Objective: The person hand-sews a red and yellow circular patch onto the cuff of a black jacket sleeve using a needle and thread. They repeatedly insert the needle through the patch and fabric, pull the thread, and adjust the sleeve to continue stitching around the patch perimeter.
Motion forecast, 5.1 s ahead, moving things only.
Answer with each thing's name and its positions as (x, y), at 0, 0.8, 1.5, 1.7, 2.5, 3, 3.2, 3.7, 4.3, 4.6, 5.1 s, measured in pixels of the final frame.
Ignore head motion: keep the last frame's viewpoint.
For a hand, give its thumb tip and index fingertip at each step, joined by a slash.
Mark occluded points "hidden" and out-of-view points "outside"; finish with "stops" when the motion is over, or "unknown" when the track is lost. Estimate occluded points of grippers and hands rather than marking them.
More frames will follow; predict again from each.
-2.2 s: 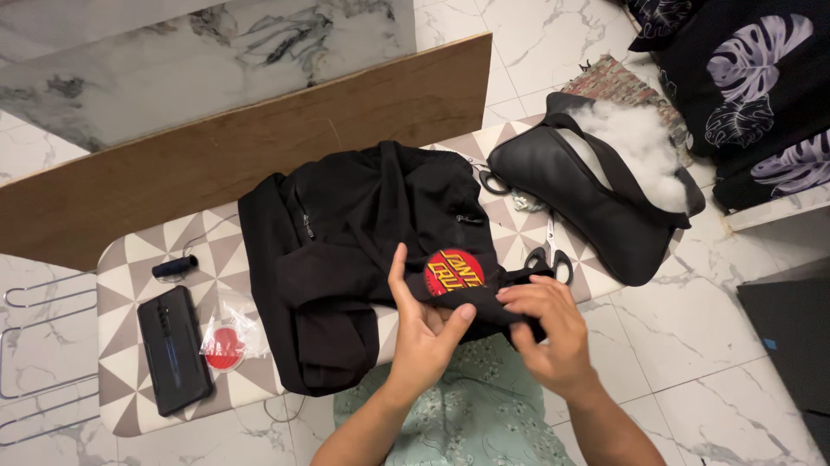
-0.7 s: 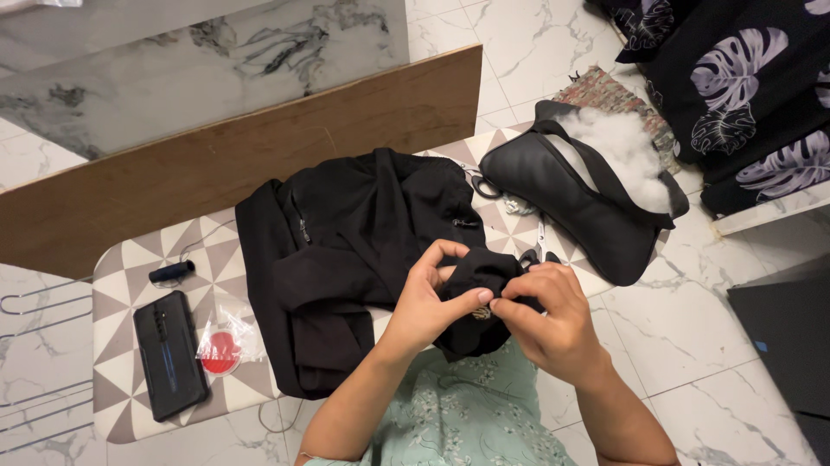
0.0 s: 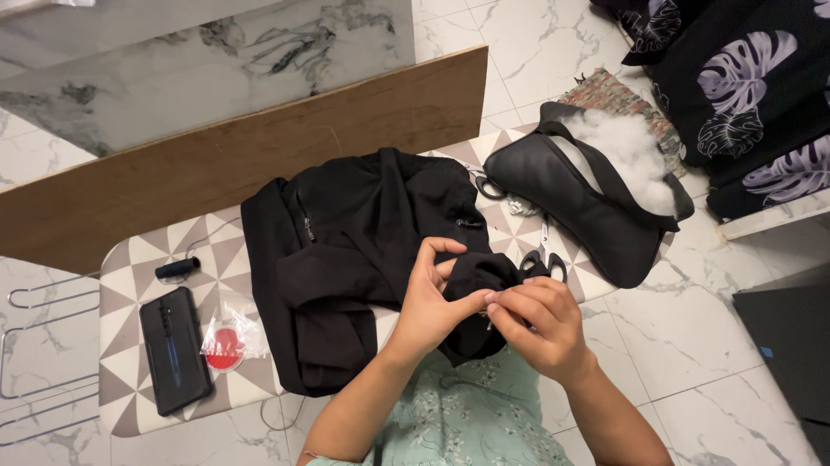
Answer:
sewing needle with thread: (489, 315) (677, 368) hidden hidden (482, 290) (487, 289) (490, 292) (505, 289) (510, 291) (527, 314) (499, 307)
left hand: (491, 294)/(464, 251) (419, 209)/(375, 186) (401, 205)/(360, 186) (410, 217)/(377, 191) (458, 282)/(432, 243) (463, 286)/(433, 243) (474, 296)/(433, 240) (478, 296)/(435, 238) (478, 297)/(455, 240) (476, 290)/(441, 238) (482, 292)/(445, 244)
right hand: (498, 309)/(497, 308) (751, 400)/(769, 377) (820, 382)/outside (814, 362)/outside (479, 299)/(488, 297) (492, 298)/(494, 291) (496, 301)/(501, 293) (501, 302)/(509, 304) (514, 295)/(517, 291) (535, 314)/(550, 304) (504, 315)/(512, 305)

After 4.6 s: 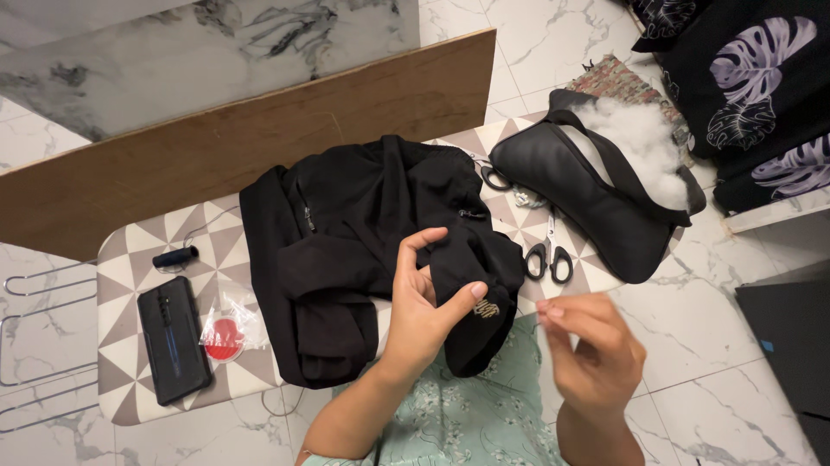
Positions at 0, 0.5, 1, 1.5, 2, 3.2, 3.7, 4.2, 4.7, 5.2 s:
sewing needle with thread: (533, 313) (504, 305) (505, 300) (507, 298) (506, 298) (509, 300) stops
left hand: (480, 288)/(445, 233) (486, 290)/(448, 239) (484, 290)/(449, 241) (484, 288)/(450, 242) (481, 285)/(458, 245) (484, 286)/(461, 246) (484, 286)/(460, 246) (488, 291)/(462, 248) (496, 296)/(461, 246) (498, 289)/(461, 231)
right hand: (540, 313)/(557, 304) (508, 314)/(516, 304) (509, 311)/(515, 302) (508, 308)/(516, 303) (506, 306)/(518, 306) (510, 308)/(519, 307) (511, 308)/(521, 306) (511, 305)/(522, 305) (527, 306)/(541, 291) (520, 287)/(527, 281)

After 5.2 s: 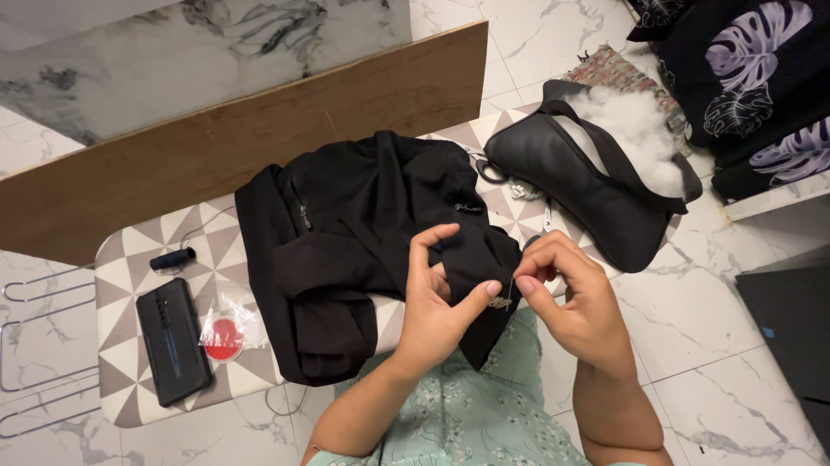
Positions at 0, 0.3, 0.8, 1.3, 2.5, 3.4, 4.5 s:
sewing needle with thread: (511, 293) (510, 291) (737, 163) (571, 299) (684, 339) hidden (470, 266)
left hand: (494, 286)/(456, 228) (496, 288)/(458, 228) (486, 286)/(464, 227) (486, 278)/(456, 222) (442, 231)/(405, 191) (419, 213)/(383, 193) (468, 257)/(452, 227)
right hand: (517, 283)/(523, 277) (514, 278)/(523, 278) (779, 157)/(768, 171) (583, 284)/(588, 280) (799, 359)/(783, 347) outside (479, 267)/(488, 256)

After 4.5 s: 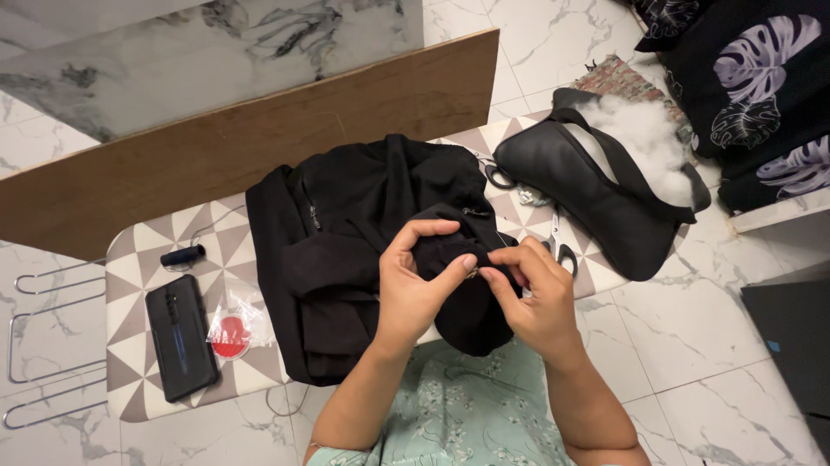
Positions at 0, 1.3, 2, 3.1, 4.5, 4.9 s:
sewing needle with thread: (476, 269) (513, 285) (498, 274) (497, 270) (484, 308) (491, 311)
left hand: (474, 259)/(458, 230) (478, 272)/(467, 227) (483, 277)/(472, 233) (481, 269)/(475, 228) (471, 297)/(477, 230) (475, 336)/(482, 344)
right hand: (484, 270)/(493, 259) (530, 282)/(534, 278) (517, 285)/(514, 274) (512, 288)/(508, 272) (541, 261)/(539, 251) (535, 388)/(523, 355)

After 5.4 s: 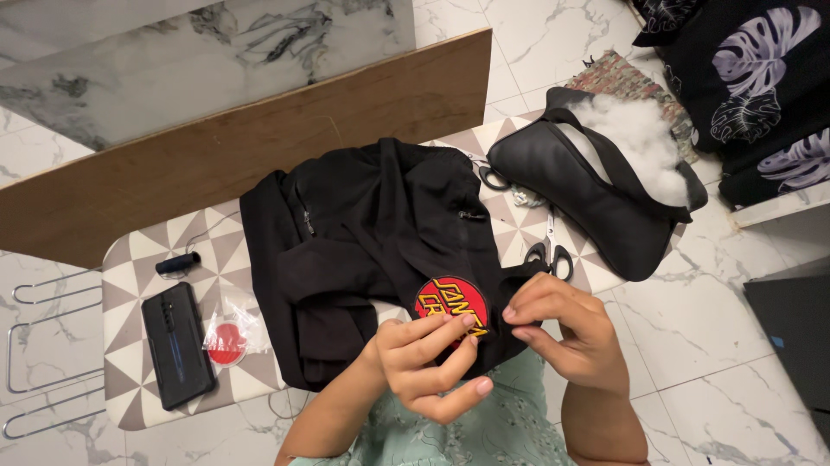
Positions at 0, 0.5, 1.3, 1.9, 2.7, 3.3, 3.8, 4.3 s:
red and yellow round patch: (451, 309) (453, 304) (455, 290) (455, 291) (466, 283) (469, 287) (459, 292) (449, 298)
sewing needle with thread: (494, 322) (489, 308) (491, 300) (493, 298) (496, 300) (547, 252) (604, 219) (671, 180)
left hand: (468, 362)/(481, 380) (475, 354)/(468, 370) (483, 330)/(483, 330) (486, 329)/(498, 331) (489, 319)/(502, 312) (480, 322)/(496, 311) (455, 317)/(468, 308) (463, 332)/(459, 338)
right hand: (513, 330)/(517, 319) (501, 312)/(501, 304) (495, 293)/(499, 293) (501, 290)/(504, 294) (502, 297)/(504, 295) (581, 219)/(578, 213) (810, 142)/(814, 144) (686, 181)/(679, 182)

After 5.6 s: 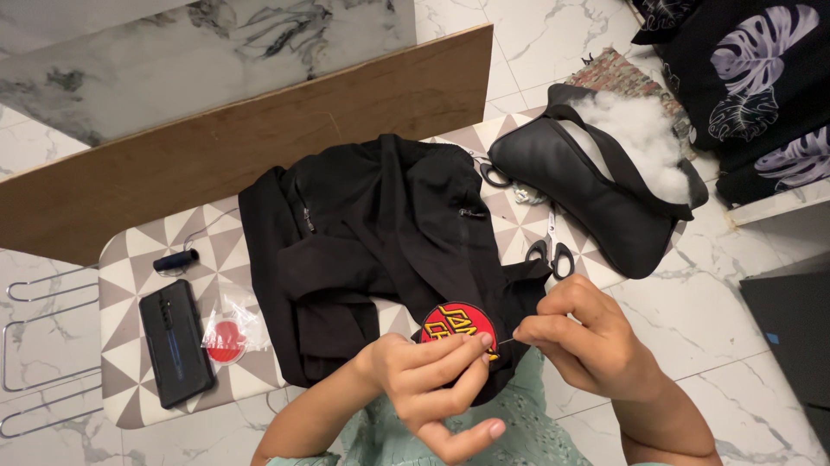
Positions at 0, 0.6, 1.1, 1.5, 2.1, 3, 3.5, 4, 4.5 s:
red and yellow round patch: (459, 333) (458, 337) (457, 335) (457, 334) (441, 295) (422, 247) (440, 299) (432, 291) (447, 297)
sewing needle with thread: (506, 342) (507, 342) (510, 348) (507, 346) (462, 374) (522, 317) (504, 353) (548, 351) (495, 335)
left hand: (476, 366)/(488, 416) (471, 389)/(492, 420) (470, 382)/(490, 417) (472, 390)/(496, 420) (442, 281)/(420, 212) (410, 265)/(406, 222) (409, 319)/(454, 331) (445, 295)/(440, 277) (466, 305)/(447, 280)
right hand: (519, 338)/(526, 329) (519, 339)/(524, 331) (525, 343)/(527, 337) (524, 342)/(523, 334) (490, 372)/(477, 373) (530, 308)/(528, 310) (517, 343)/(520, 343) (568, 349)/(566, 346) (506, 327)/(509, 325)

